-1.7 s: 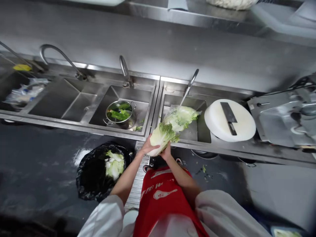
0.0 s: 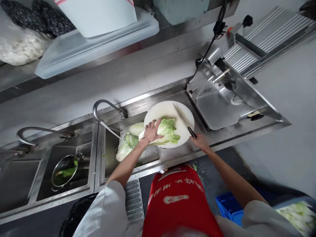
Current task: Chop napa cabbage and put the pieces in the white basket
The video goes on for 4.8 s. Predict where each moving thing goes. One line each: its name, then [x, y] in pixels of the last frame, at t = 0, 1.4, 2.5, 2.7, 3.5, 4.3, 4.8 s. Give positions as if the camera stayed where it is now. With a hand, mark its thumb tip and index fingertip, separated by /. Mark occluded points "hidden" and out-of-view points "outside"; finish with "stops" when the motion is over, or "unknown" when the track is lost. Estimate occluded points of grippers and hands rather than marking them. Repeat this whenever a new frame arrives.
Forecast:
napa cabbage head: [161, 132] [160, 128] [157, 129] [156, 128] [158, 136] [150, 137] [149, 140]
black-handled cleaver: [184, 120] [169, 122] [174, 128] [174, 128] [174, 127] [161, 121] [165, 131]
left hand: [163, 135]/[159, 119] [164, 121]/[159, 118] [148, 133]/[143, 127] [147, 135]/[142, 133] [153, 145]/[143, 140] [138, 138]/[140, 141] [135, 142]/[139, 144]
right hand: [190, 138]/[191, 141] [176, 132]/[177, 132] [182, 139]/[183, 139] [182, 139]/[183, 139] [182, 138]/[183, 138] [172, 131]/[174, 131] [176, 138]/[177, 138]

